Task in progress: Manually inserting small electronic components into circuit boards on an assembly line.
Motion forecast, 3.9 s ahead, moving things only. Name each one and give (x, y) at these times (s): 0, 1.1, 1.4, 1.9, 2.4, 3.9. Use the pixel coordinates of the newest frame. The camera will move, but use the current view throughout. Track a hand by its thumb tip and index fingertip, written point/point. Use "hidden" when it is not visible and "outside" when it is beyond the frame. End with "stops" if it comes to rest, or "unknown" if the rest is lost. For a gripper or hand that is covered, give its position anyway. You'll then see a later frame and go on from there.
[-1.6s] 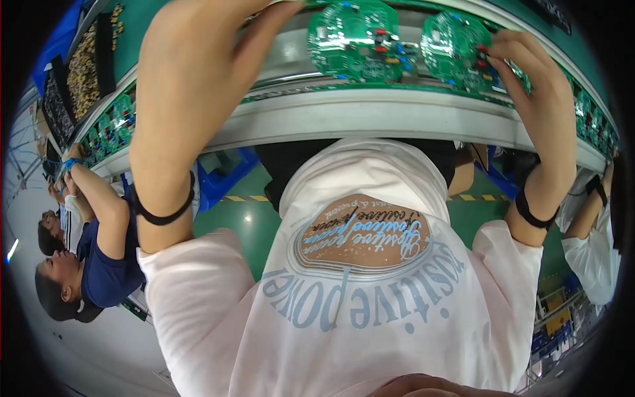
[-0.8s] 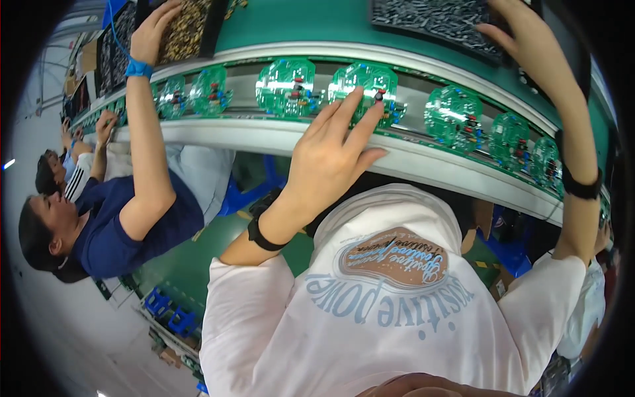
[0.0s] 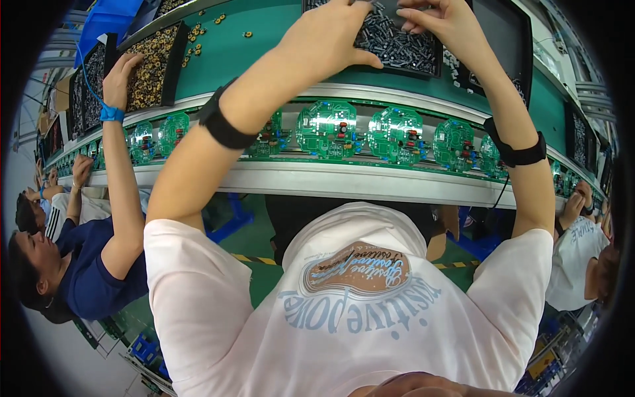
small black capacitor: hidden (384, 14) (393, 58) (351, 105) (349, 102) hidden
small black capacitor: hidden hidden (300, 53) (289, 79) (284, 89) (280, 102)
left hand: (375, 52)/(375, 9) (341, 15)/(340, 7) (284, 53)/(293, 46) (271, 81)/(280, 73) (267, 93)/(274, 83) (280, 103)/(282, 95)
right hand: (403, 11)/(399, 11) (393, 22)/(385, 18) (411, 56)/(390, 49) (359, 106)/(353, 96) (356, 106)/(355, 100) (416, 31)/(410, 20)

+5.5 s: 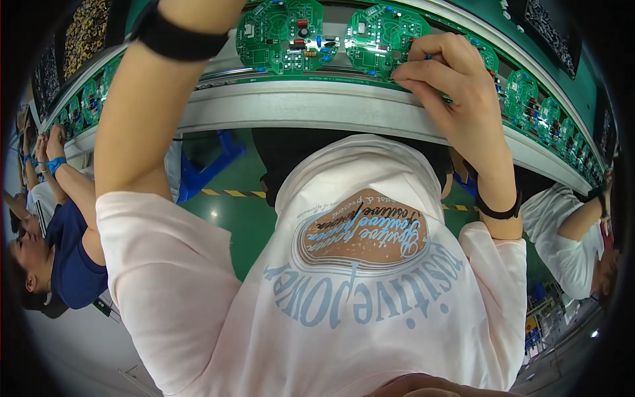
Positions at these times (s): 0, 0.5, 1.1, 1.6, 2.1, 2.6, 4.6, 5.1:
small black capacitor: hidden hidden hidden hidden (291, 6) (297, 65) hidden hidden
right hand: (408, 84)/(401, 72) (411, 97)/(396, 79) (461, 90)/(448, 70) unknown

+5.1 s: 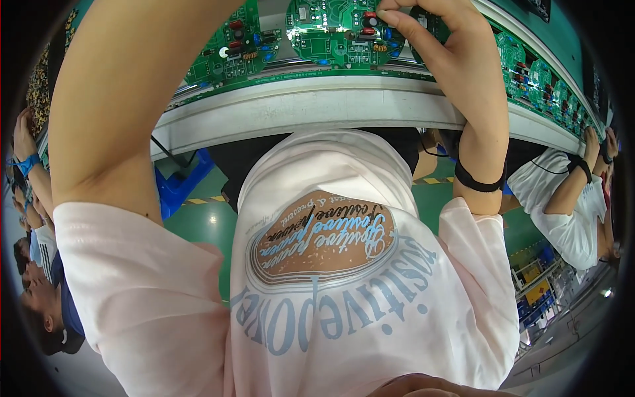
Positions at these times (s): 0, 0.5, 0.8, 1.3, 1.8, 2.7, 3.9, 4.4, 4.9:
round green circuit board: hidden hidden hidden hidden hidden hidden hidden (135, 80) (165, 63)
round green circuit board: (66, 138) (66, 138) (66, 138) (66, 138) (66, 138) (66, 138) (66, 138) (66, 138) (92, 112)
small black capacitor: hidden hidden hidden (245, 14) outside hidden hidden hidden hidden
right hand: (373, 14)/outside (411, 29)/(426, 17) (405, 28)/(407, 16) (411, 31)/(406, 16) (415, 31)/(409, 12) (427, 23)/(422, 10) (417, 35)/(410, 18) unknown

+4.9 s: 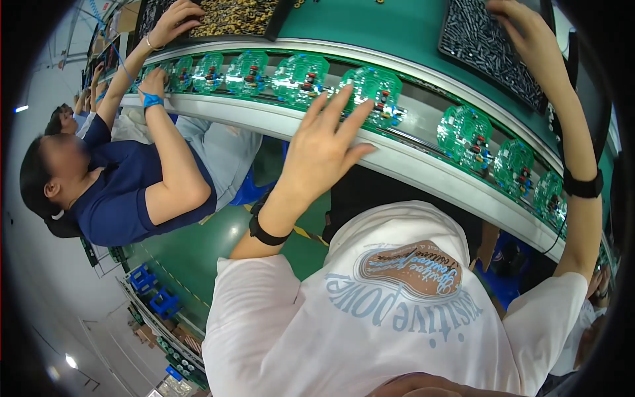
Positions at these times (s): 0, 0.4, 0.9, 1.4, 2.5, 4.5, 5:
round green circuit board: (369, 96) (406, 111) (422, 111) stops
round green circuit board: (301, 79) (334, 91) (385, 97) stops
small black capacitor: hidden hidden (512, 65) (477, 96) (435, 90) hidden hidden
left hand: (366, 147)/(369, 101) (397, 175)/(413, 126) (410, 110)/(421, 86) (476, 13)/(473, 9) (359, 57)/(361, 51) (362, 71)/(367, 64) (375, 72)/(381, 67)
right hand: (503, 21)/(500, 16) (515, 30)/(508, 22) (522, 65)/(512, 65) (487, 96)/(477, 88) (443, 96)/(445, 89) unknown

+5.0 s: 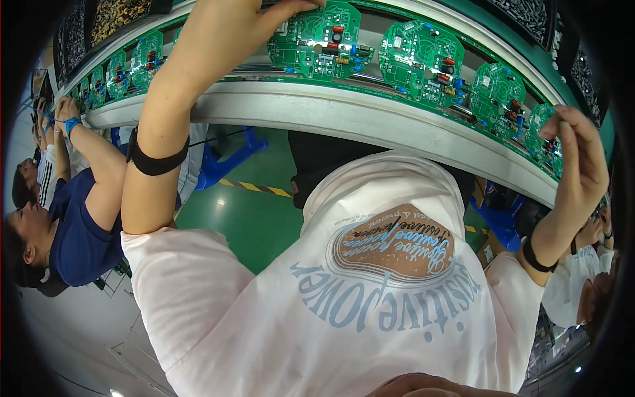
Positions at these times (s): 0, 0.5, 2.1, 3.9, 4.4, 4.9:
left hand: (323, 8)/(330, 1) (338, 3)/outside outside (322, 74)/(331, 65) (331, 78)/(340, 70) (332, 79)/(340, 70)
right hand: (561, 123)/(560, 101) (531, 113)/(519, 89) (455, 106)/(452, 94) unknown

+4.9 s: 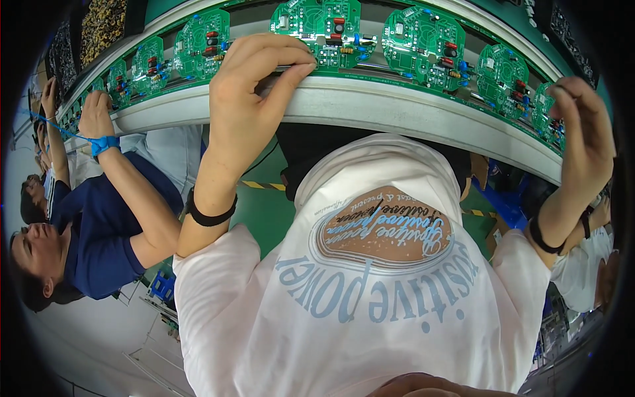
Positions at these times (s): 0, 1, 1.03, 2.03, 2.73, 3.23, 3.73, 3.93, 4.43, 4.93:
small black capacitor: hidden (493, 79) (489, 80) (518, 68) (520, 65) (484, 63) (494, 67) (494, 68) (503, 69) (480, 58)
small black capacitor: hidden hidden hidden (407, 77) (372, 75) (374, 71) (378, 70) (379, 67) (373, 57) (372, 31)
left hand: (299, 67)/(305, 57) (310, 68)/(316, 50) (306, 67)/(315, 47) (400, 90)/(418, 61) (367, 82)/(379, 63) (360, 77)/(369, 55) (364, 76)/(374, 54) (366, 76)/(374, 52) (361, 65)/(371, 43) (355, 26)/(371, 16)
right hand: (560, 89)/(555, 65) (484, 85)/(493, 69) (479, 84)/(489, 69) (520, 80)/(519, 66) (525, 76)/(517, 56) (491, 63)/(496, 58) (501, 77)/(509, 71) (501, 76)/(508, 68) (524, 96)/(533, 91) (491, 67)/(493, 54)

